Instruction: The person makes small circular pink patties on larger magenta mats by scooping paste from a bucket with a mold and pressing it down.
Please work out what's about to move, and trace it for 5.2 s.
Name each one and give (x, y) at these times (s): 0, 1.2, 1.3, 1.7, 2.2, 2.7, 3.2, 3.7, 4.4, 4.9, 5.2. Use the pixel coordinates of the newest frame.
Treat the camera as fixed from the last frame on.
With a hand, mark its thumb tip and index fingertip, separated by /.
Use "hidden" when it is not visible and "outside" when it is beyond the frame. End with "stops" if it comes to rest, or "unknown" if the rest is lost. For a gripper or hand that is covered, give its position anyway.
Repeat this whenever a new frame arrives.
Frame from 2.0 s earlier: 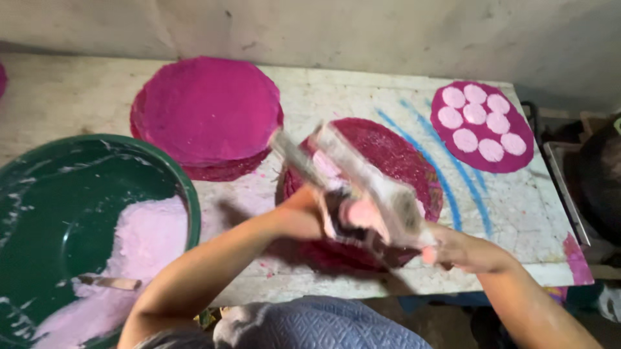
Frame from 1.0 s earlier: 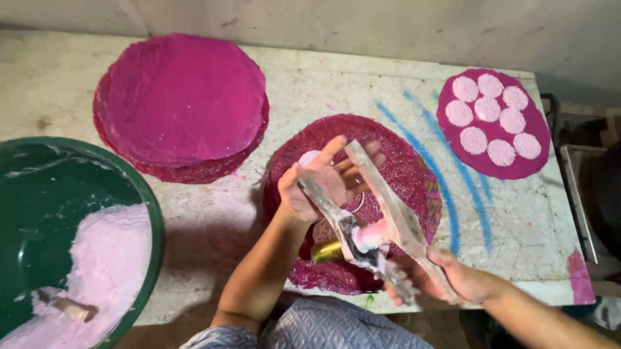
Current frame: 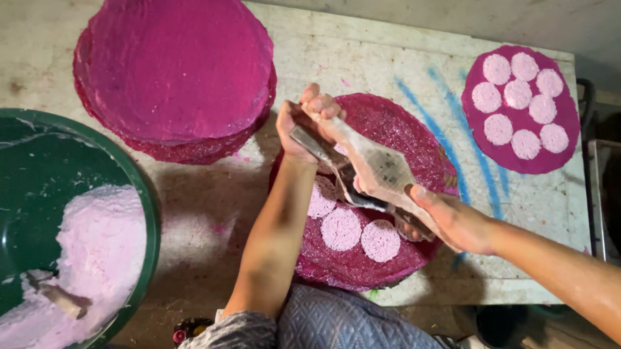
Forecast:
wooden hand press with brass barrel: (376, 176) (392, 198) (393, 200) (397, 221) (417, 189) (397, 180) (379, 182) (391, 174) (488, 244) (508, 272) (502, 271)
left hand: (287, 103)/(306, 104) (320, 94)/(335, 84) (320, 98)/(334, 83) (324, 148)/(366, 115) (345, 113)/(365, 105) (332, 101)/(349, 105) (324, 103)/(340, 104) (329, 97)/(349, 96) (357, 220)/(349, 157) (367, 212)/(361, 173) (359, 214)/(356, 173)
right hand: (419, 188)/(407, 225) (440, 236)/(402, 224) (436, 255)/(401, 225) (461, 250)/(412, 263) (464, 209)/(435, 233) (431, 205)/(416, 231) (416, 207)/(401, 236) (422, 197)/(410, 224) (498, 304)/(474, 233) (515, 341)/(500, 263) (510, 336)/(490, 264)

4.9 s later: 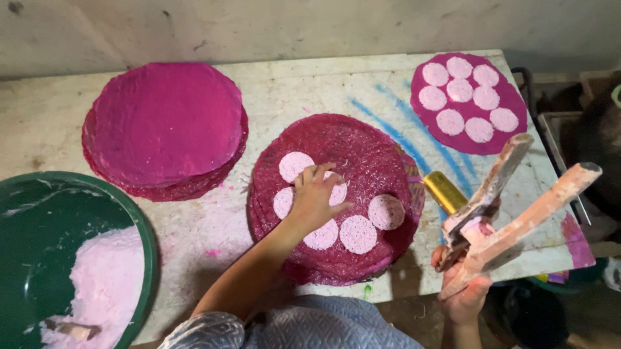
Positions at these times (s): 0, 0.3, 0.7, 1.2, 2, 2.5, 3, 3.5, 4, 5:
wooden hand press with brass barrel: (477, 231) (475, 232) (468, 230) (481, 250) (376, 165) (380, 160) (377, 169) (381, 155) (435, 159) (433, 206)
thin white ring mold: (330, 189) (331, 188) (335, 186) (362, 175) (360, 181) (360, 181) (360, 181) (360, 181) (361, 183) (325, 135)
left hand: (352, 208)/(340, 176) (346, 212)/(336, 176) (343, 208)/(330, 161) (362, 199)/(359, 191) (303, 113)/(319, 123) (318, 114)/(326, 122) (315, 117)/(325, 125) (318, 106)/(328, 114) (357, 198)/(358, 158) (361, 226)/(383, 167)
right hand: (491, 288)/(474, 227) (491, 287)/(468, 231) (482, 286)/(453, 246) (490, 295)/(456, 282) (405, 172)/(416, 207) (406, 165)/(412, 180) (405, 172)/(413, 200) (405, 162)/(409, 181) (460, 198)/(423, 197) (430, 269)/(427, 259)

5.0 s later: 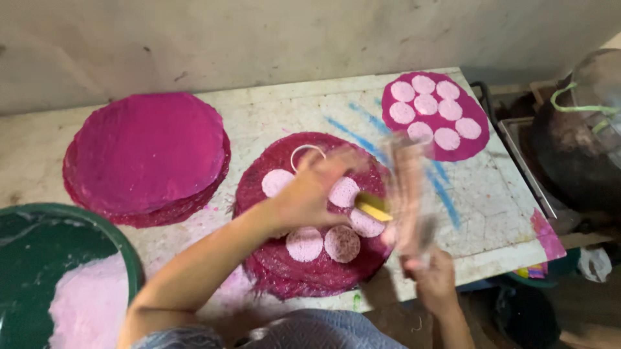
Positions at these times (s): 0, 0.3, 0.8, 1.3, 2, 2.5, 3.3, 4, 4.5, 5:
wooden hand press with brass barrel: (406, 204) (314, 325) outside outside outside outside outside outside outside outside
left hand: (339, 227)/(355, 169) outside/(325, 328) outside/(175, 338) outside/(30, 336) outside outside outside outside outside outside
right hand: (408, 263)/(407, 256) (356, 348)/(349, 285) outside (40, 261)/outside (38, 320)/(37, 314) outside outside outside outside outside

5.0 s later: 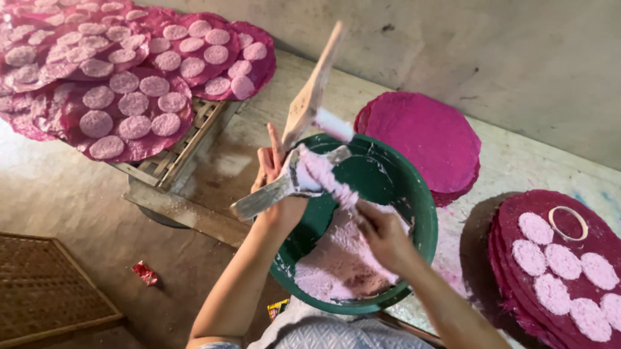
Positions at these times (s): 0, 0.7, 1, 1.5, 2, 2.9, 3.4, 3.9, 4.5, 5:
wooden hand press with brass barrel: (305, 157) (467, 239) (532, 298) outside outside outside outside (618, 283) (571, 279) (566, 266)
thin white ring mold: (568, 223) (568, 223) (568, 223) (568, 223) (568, 223) (533, 270) (546, 280) stops
small wooden spatula: (340, 191) (353, 269) stops
stack of dark magenta mesh mats: (561, 271) (561, 271) (561, 271) (561, 271) (532, 292) (590, 297) stops
left hand: (311, 176)/(298, 147) (424, 273)/(441, 259) (493, 279)/(502, 279) (603, 340)/(605, 314) (483, 220)/(488, 221) (509, 258)/(510, 248) (553, 237)/(547, 223) (543, 226)/(553, 216) (492, 214)/(506, 217) (501, 197)/(514, 204)
right hand: (360, 215)/(358, 198) (586, 242)/(567, 180) outside outside/(615, 338) outside outside outside outside (618, 296)/(601, 335) (603, 291)/(585, 318)

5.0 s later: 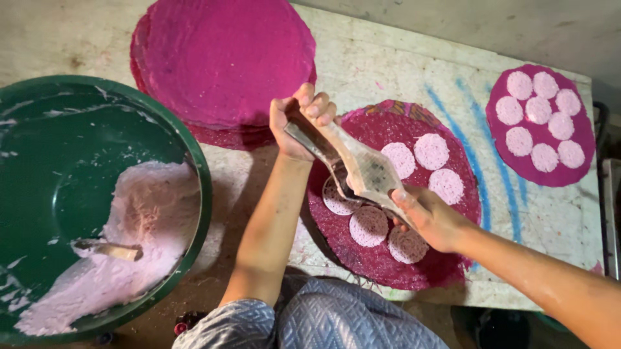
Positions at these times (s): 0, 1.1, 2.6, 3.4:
wooden hand press with brass barrel: (363, 173) (408, 179) (380, 139) (368, 136)
left hand: (286, 100)/(301, 108) (332, 160)/(340, 132) (298, 64)/(321, 81) (296, 64)/(314, 82)
right hand: (398, 192)/(392, 217) (452, 215)/(411, 218) (411, 146)/(412, 181) (398, 146)/(397, 170)

